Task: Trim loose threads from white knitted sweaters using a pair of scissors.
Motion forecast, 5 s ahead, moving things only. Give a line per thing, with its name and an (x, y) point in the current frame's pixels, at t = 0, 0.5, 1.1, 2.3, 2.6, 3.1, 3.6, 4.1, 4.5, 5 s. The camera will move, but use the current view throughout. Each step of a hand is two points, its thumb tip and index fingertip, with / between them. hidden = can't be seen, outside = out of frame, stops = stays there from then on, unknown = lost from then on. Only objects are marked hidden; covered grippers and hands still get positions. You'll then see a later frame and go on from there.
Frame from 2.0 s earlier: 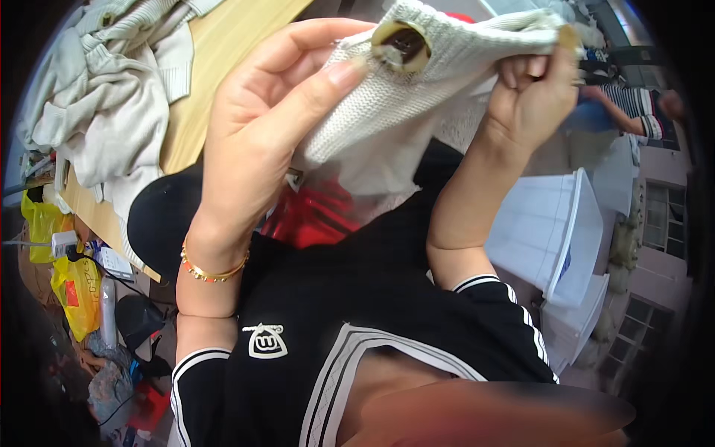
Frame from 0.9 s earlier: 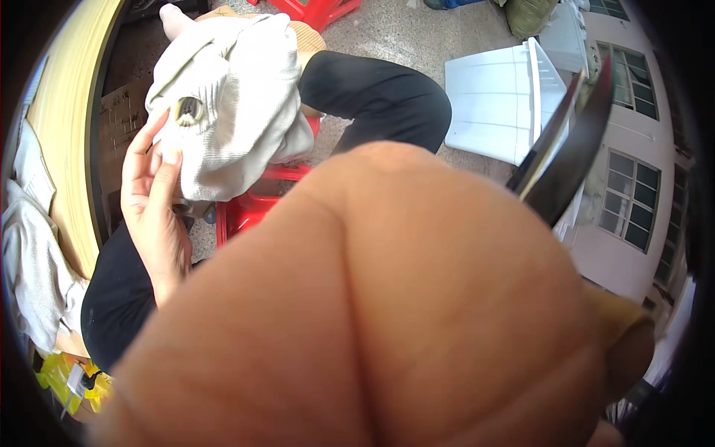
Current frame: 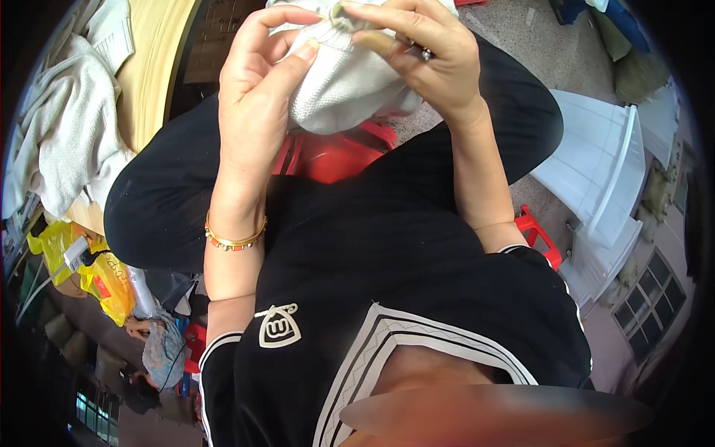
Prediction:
white knitted cardigan with buttons: (346, 76) (361, 79) (359, 79) (367, 81) (361, 80) (363, 82) (380, 82) (376, 72) (374, 79) (360, 75)
black thread snips: (416, 47) (434, 29) (433, 36) (394, 50) (400, 46) (444, 28) (483, 41) (448, 64) (445, 61) (413, 55)
left hand: (306, 48)/(307, 17) (348, 48)/(333, 25) (323, 37)/(331, 27) (352, 50)/(349, 41) (333, 44)/(339, 28) (295, 23)/(346, 7) (357, 71)/(366, 31) (359, 57)/(361, 32) (362, 56)/(356, 47) (335, 36)/(340, 34)
right hand: (359, 43)/(352, 7) (367, 25)/(358, 12) (405, 42)/(403, 12) (393, 55)/(400, 26) (397, 47)/(404, 17) outside/(401, 4) (426, 33)/outside (400, 51)/(391, 33) (391, 52)/(387, 37) (407, 72)/(408, 49)

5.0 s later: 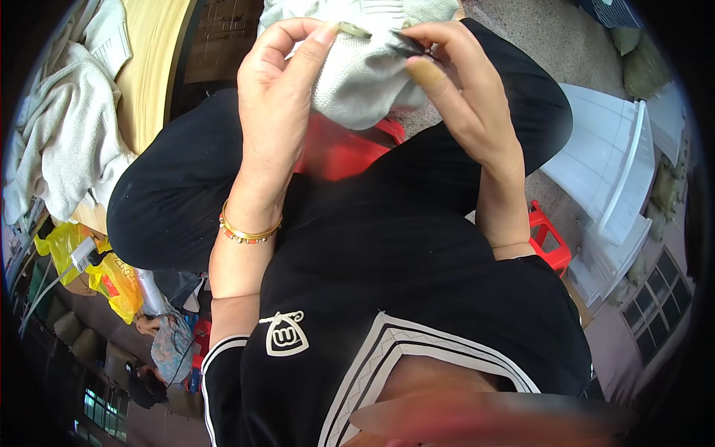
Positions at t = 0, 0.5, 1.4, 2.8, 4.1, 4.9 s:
white knitted cardigan with buttons: (357, 69) (356, 79) (360, 81) (373, 78) (377, 73) (365, 78)
black thread snips: (413, 47) (386, 51) (388, 45) (474, 28) (445, 38) (387, 48)
left hand: (329, 30)/(335, 27) (334, 34)/(339, 31) (344, 37)/(347, 36) (367, 72)/(374, 22) (363, 50)/(359, 39) (342, 33)/(337, 30)
right hand: (407, 64)/(408, 41) (391, 66)/(388, 30) (389, 61)/(384, 30) (424, 29)/outside (398, 46)/(386, 37) (388, 69)/(393, 43)

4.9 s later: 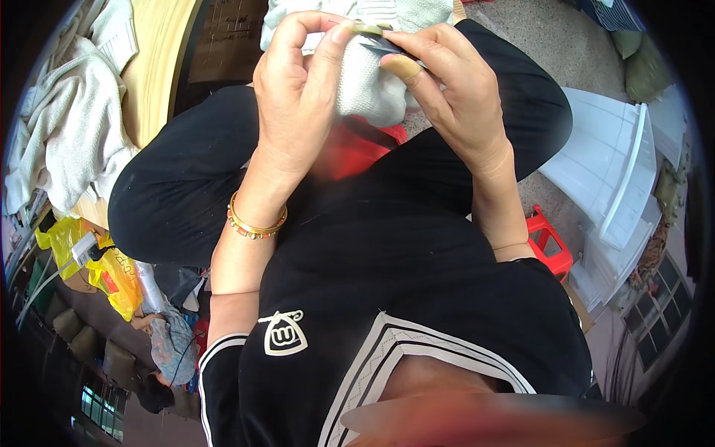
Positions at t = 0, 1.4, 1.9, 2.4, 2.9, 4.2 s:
white knitted cardigan with buttons: (366, 76) (394, 64) (371, 67) (364, 63) (375, 69) (366, 68)
black thread snips: (389, 47) hidden (444, 51) (426, 49) (412, 50) (406, 53)
left hand: (344, 31)/(340, 28) (347, 47)/(367, 41) (351, 45)/(351, 11) (349, 46)/(348, 7) (365, 52)/(357, 43) (336, 35)/(345, 29)
right hand: (389, 67)/(394, 42) outside (399, 50)/(398, 2) (393, 38)/(399, 18) (401, 45)/(392, 23) (403, 73)/(400, 33)

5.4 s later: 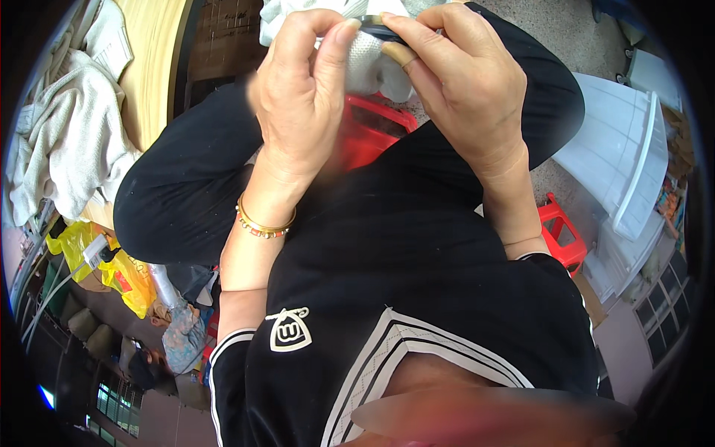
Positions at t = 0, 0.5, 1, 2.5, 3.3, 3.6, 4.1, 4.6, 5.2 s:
white knitted cardigan with buttons: (366, 58) (344, 68) (371, 64) (363, 62) (372, 65) (377, 63) (354, 72) (389, 58) (371, 54)
black thread snips: (385, 34) (396, 28) (466, 12) (424, 30) (394, 39) (397, 31) (406, 25) (457, 29) (401, 40)
left hand: (345, 33)/(335, 26) (272, 6)/outside (331, 37)/(347, 7) (345, 23)/(351, 24) (347, 33)/(353, 24) (341, 31)/(351, 22) (267, 46)/(309, 17) (337, 46)/(347, 9) (344, 46)/(344, 8)
right hand: (399, 49)/(399, 18) (356, 45)/(355, 35) outside (389, 35)/outside (398, 46)/(418, 19) (406, 42)/(420, 18) (374, 35)/(367, 28) (407, 21)/outside (397, 60)/(407, 25)

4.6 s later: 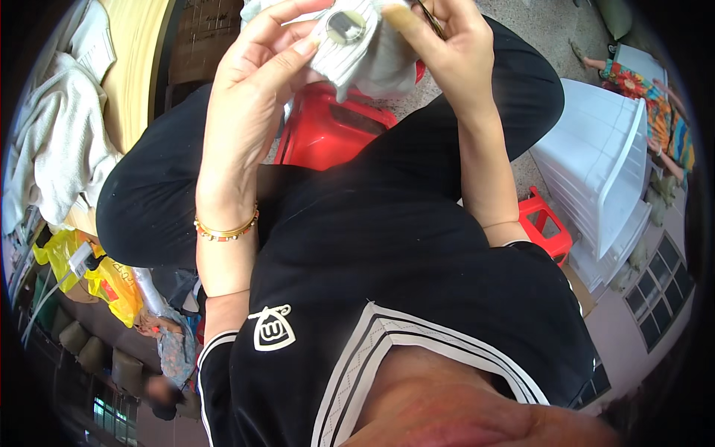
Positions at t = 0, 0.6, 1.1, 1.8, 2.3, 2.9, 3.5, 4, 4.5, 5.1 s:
white knitted cardigan with buttons: (363, 50) (345, 47) (346, 46) (343, 49) (328, 40) (295, 29) (343, 57) (326, 68) (335, 68) (338, 69)
black thread snips: (431, 20) (376, 32) (377, 27) (387, 29) (384, 22) outside (377, 28) (349, 28) (361, 33) (380, 40)
left hand: (311, 40)/(322, 5) (318, 40)/(319, 3) (322, 41)/(322, 7) (315, 37)/(325, 14) (350, 47)/(323, 24) (320, 23)/(307, 12) (330, 43)/(321, 38) (316, 44)/(318, 45) (316, 51)/(319, 50) (309, 42)/(316, 42)
right hand: (381, 13)/outside (372, 53)/(381, 17) (374, 39)/(382, 9) (357, 29)/(359, 1) (350, 16)/(356, 9) outside (340, 24)/(351, 19) (353, 30)/(354, 20) (352, 42)/(357, 33) (360, 47)/(362, 24)

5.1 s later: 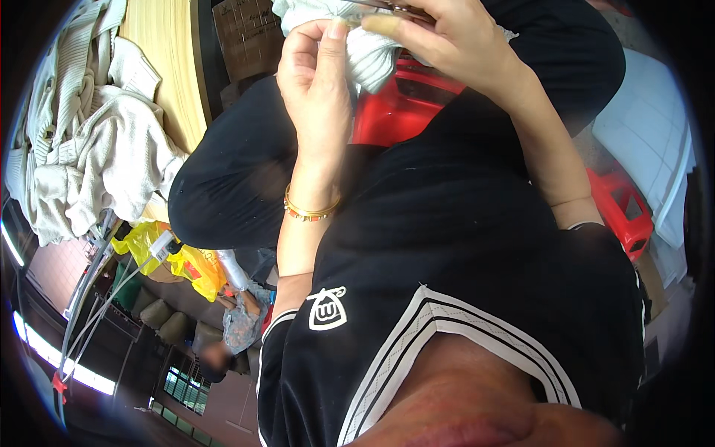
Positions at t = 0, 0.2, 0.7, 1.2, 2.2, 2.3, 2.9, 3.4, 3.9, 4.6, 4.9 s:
white knitted cardigan with buttons: (366, 47) (363, 44) (368, 45) (376, 48) (299, 37) (296, 44) (280, 62) (216, 16) outside (322, 8) outside
black thread snips: (397, 9) (390, 14) (381, 24) (386, 24) outside outside outside hidden hidden hidden outside
left hand: (330, 26)/(340, 24) (323, 23)/(331, 18) (343, 26)/(335, 27) (349, 30)/(343, 33) (118, 214)/(89, 184) (116, 238)/(88, 210) (128, 224)/(106, 207) (98, 193)/(80, 188) (112, 124)/(100, 112) (152, 113)/(155, 94) (149, 117)/(152, 100)
right hand: (377, 21)/outside (390, 23)/outside (402, 37)/(399, 10) (405, 34)/(405, 14) outside outside (349, 6)/outside unknown

